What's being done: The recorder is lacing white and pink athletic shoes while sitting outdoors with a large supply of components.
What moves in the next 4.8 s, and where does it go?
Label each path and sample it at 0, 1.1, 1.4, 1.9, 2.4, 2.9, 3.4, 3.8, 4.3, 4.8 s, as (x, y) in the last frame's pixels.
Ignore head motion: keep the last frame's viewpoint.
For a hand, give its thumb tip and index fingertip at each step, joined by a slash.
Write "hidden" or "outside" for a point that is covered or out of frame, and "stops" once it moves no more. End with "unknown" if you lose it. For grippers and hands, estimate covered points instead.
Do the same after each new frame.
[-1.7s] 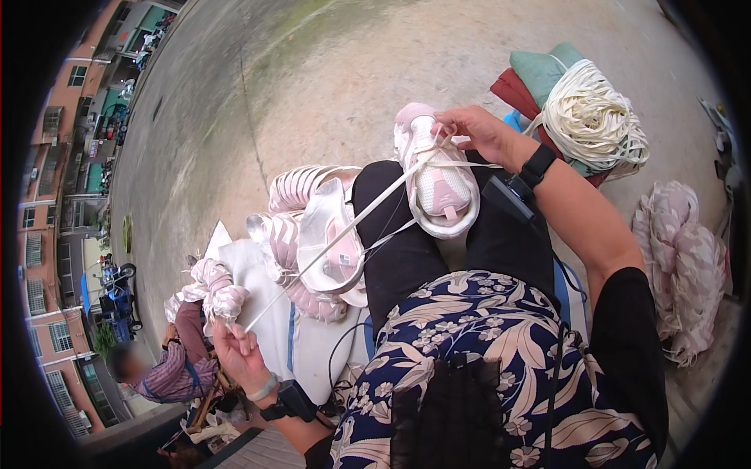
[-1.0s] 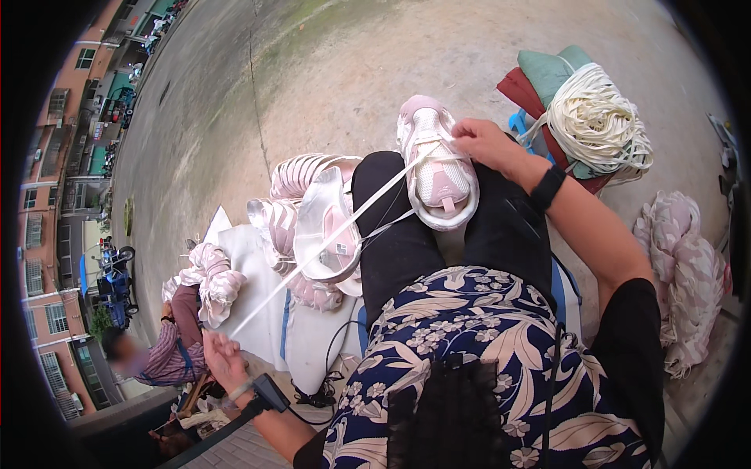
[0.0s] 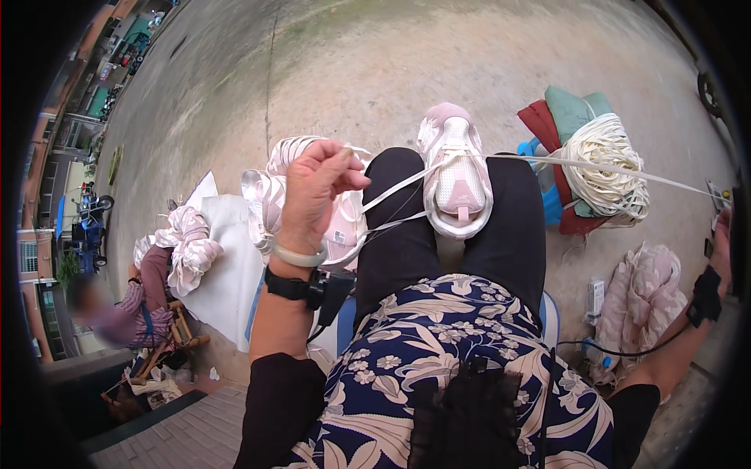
white shoelace: (453, 155) (447, 173) (472, 179) (492, 227) (457, 172) (449, 165) (450, 168) (455, 166) (468, 173) (450, 161)
left hand: (346, 150)/(350, 153) (447, 190)/(442, 183) (483, 194)/(482, 168) (493, 247)/(484, 248) (526, 269)/(506, 266) (526, 261)/(525, 255) (536, 242)/(541, 235) (552, 227)/(552, 216) (444, 198)/(454, 200) (307, 166)/(308, 166)

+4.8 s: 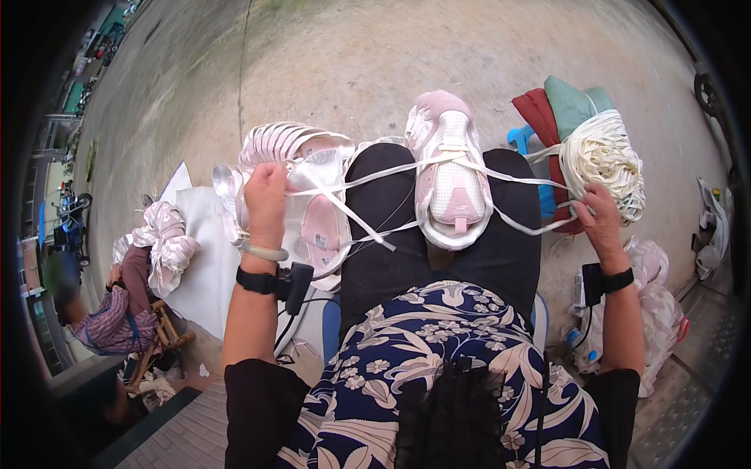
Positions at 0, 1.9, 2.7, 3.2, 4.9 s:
white shoelace: (448, 161) (450, 161) (461, 149) (455, 147) (455, 151)
left hand: (286, 164)/(287, 164) (236, 161)/(242, 174) (447, 159)/(454, 151) (389, 140)/(392, 149) (441, 175)/(433, 154)
right hand: (580, 203)/(585, 205) (628, 179)/(624, 185) (479, 147)/(476, 147) (478, 150)/(476, 150) (478, 168)/(480, 159)

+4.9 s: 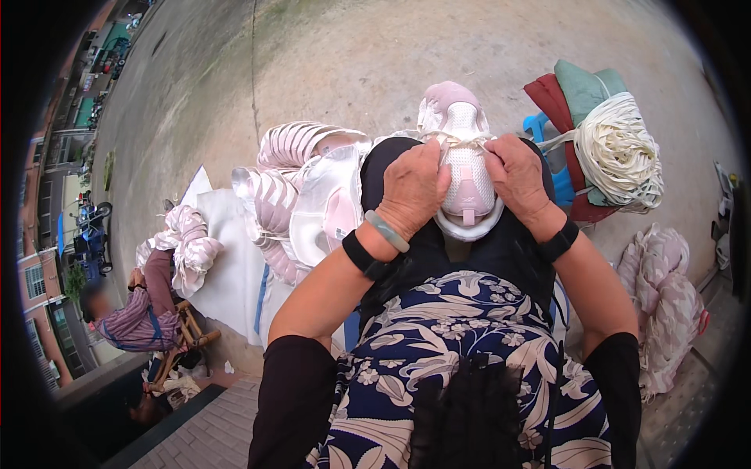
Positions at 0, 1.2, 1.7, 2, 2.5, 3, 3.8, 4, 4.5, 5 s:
white shoelace: (461, 142) (454, 150) (477, 148) (473, 149) (479, 152) (448, 156) stops
left hand: (449, 167)/(440, 146) (434, 162)/(433, 150) (469, 152)/(466, 146) (470, 155)/(461, 155) (475, 158)/(471, 157) (261, 281)/(257, 288) (411, 131)/(408, 110) (415, 137)/(416, 116) (409, 114)/(408, 108) (379, 122)/(382, 116)
right hand: (486, 157)/(487, 148) (545, 216)/(551, 219) (530, 188)/(530, 162) (478, 168)/(482, 144) (489, 166)/(478, 145) (487, 174)/(479, 149) (480, 147)/(481, 143) (478, 141)/(476, 139) (476, 145)/(481, 158) (502, 167)/(506, 173)

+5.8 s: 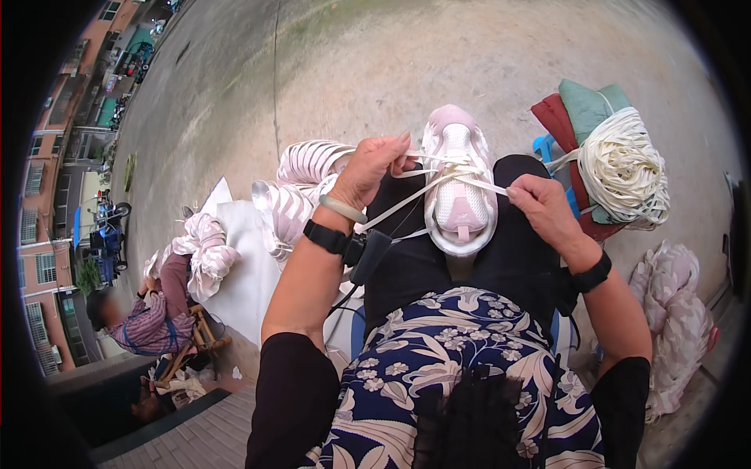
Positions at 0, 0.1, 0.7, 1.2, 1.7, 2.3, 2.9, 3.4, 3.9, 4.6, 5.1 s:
white shoelace: (452, 171) (453, 172) (466, 174) (467, 177) (460, 179) (459, 177) (455, 176) (462, 173) stops
left hand: (405, 139)/(415, 156) (411, 135)/(425, 145) (450, 187)/(437, 177) (442, 199)/(433, 199) (403, 212)/(394, 214) (320, 214)/(324, 212) (214, 241)/(213, 248) (416, 203)/(420, 202) (422, 171)/(421, 179) (423, 175)/(425, 183) (394, 160)/(397, 164)
right hand: (513, 192)/(515, 199) (531, 196)/(534, 204) (623, 233)/(623, 245) (621, 228)/(621, 241) (613, 232)/(616, 238) (633, 227)/(633, 220) (685, 211)/(683, 215) (505, 200)/(497, 206) (497, 177)/(494, 178) (489, 172)/(487, 173) (525, 156)/(521, 156)

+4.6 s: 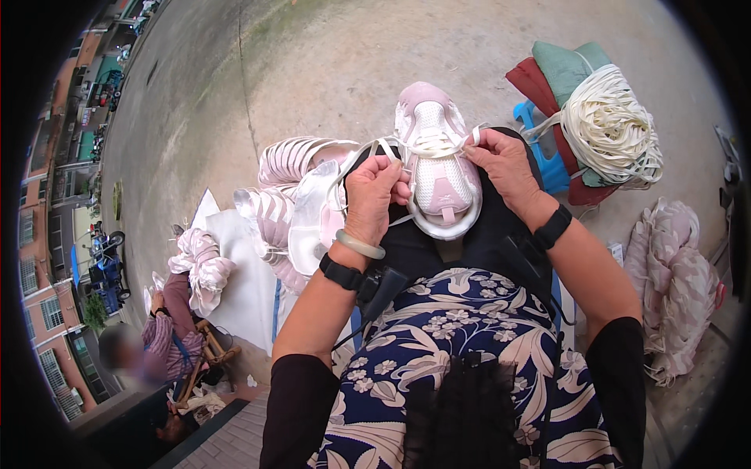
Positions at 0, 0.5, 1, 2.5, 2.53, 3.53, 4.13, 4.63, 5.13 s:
white shoelace: (433, 147) (435, 146) (420, 154) (434, 147) (434, 147) (432, 147) (439, 151) (429, 145) (410, 157)
left hand: (397, 160)/(400, 168) (362, 148)/(367, 152) (89, 177)/(91, 174) (400, 155)/(402, 165) (400, 158)/(402, 168) (406, 158)/(407, 168) (419, 164)/(415, 169) (433, 181)/(413, 149) (412, 174)/(413, 157)
right hand: (466, 147)/(464, 148) (503, 125)/(498, 125) unknown

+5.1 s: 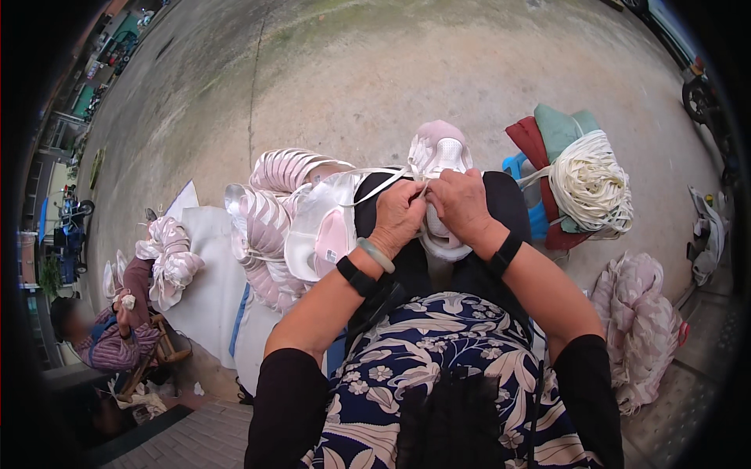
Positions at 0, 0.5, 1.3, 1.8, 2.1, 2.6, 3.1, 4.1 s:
white shoelace: (424, 183) (447, 188) (446, 185) (448, 184) (449, 187) (469, 188) (464, 194) (441, 188)
left hand: (423, 198)/(426, 183) (421, 201)/(428, 185) (418, 169)/(417, 167) (422, 158)/(432, 168) (427, 190)/(428, 181) (461, 190)/(458, 188) (458, 195)/(456, 191) (272, 244)/(269, 238)
right hand: (434, 195)/(434, 193) (547, 248)/(548, 249) (501, 219)/(499, 204) (495, 209)/(494, 206) (551, 222)/(551, 217) (475, 217)/(483, 186) (470, 206)/(468, 186) (472, 205)/(472, 185)

